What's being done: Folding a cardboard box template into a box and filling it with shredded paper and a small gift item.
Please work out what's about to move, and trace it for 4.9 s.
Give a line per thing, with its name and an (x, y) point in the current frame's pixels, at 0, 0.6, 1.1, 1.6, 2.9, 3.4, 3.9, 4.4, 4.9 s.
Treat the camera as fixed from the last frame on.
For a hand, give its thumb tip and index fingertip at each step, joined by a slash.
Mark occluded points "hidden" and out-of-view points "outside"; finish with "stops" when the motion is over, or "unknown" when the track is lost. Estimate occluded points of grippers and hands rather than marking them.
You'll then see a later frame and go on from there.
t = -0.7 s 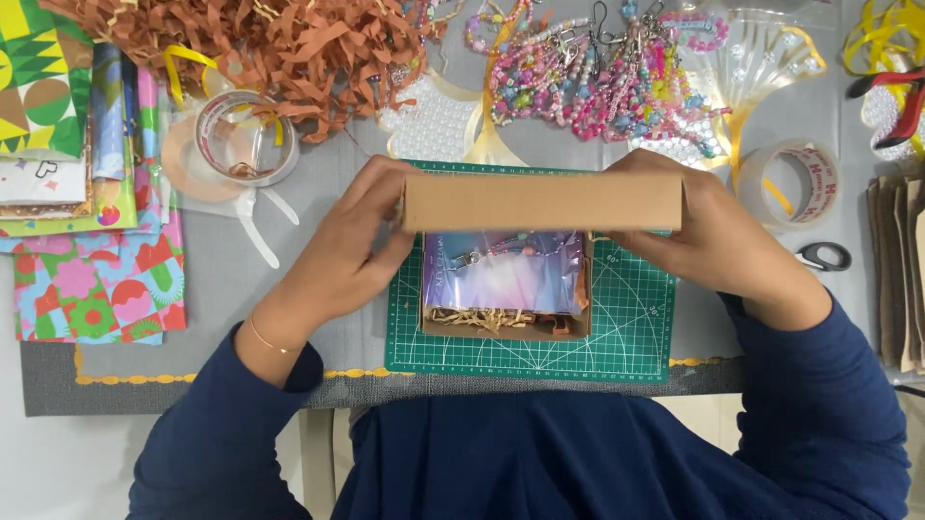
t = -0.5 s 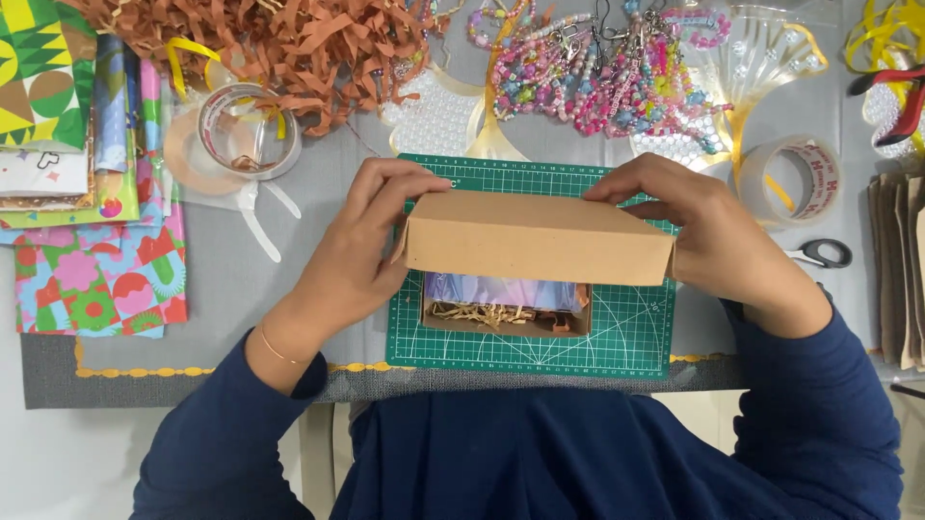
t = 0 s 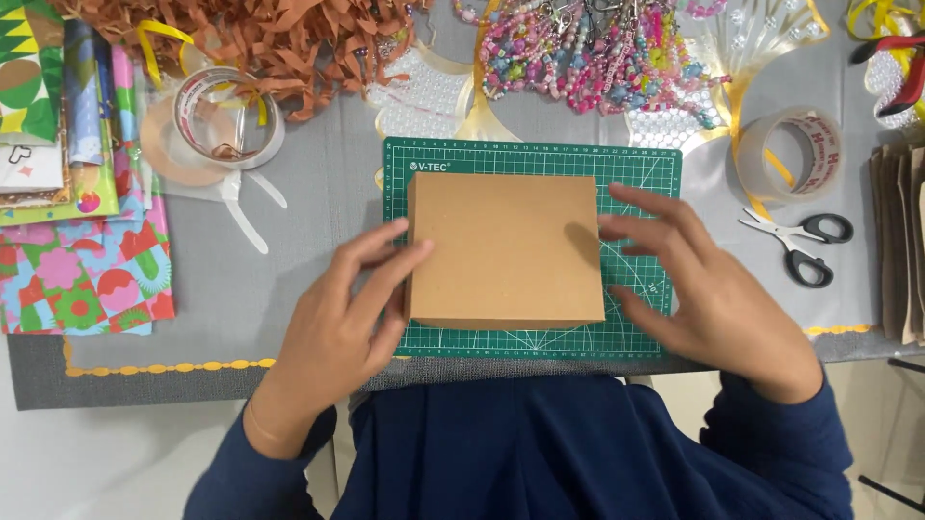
brown cardboard box: (504, 247) (496, 248) (497, 243) (473, 192) (473, 192) (473, 192) (473, 192) (468, 203) (544, 97)
green and yellow patterned wrapping paper: (29, 72) (29, 72) (29, 72) (29, 72) (29, 72) (29, 72) (29, 72) outside outside
left hand: (390, 286)/(424, 245) (413, 318)/(426, 297) (428, 313)/(432, 294) (485, 328)/(486, 317) unknown
right hand: (615, 291)/(602, 224) (573, 301)/(571, 284) (563, 299)/(570, 284) (609, 269)/(626, 261) (429, 317)/(409, 241) (286, 388)/(274, 360) (406, 374)/(375, 340) (495, 296)/(487, 179) (539, 198)/(591, 85)

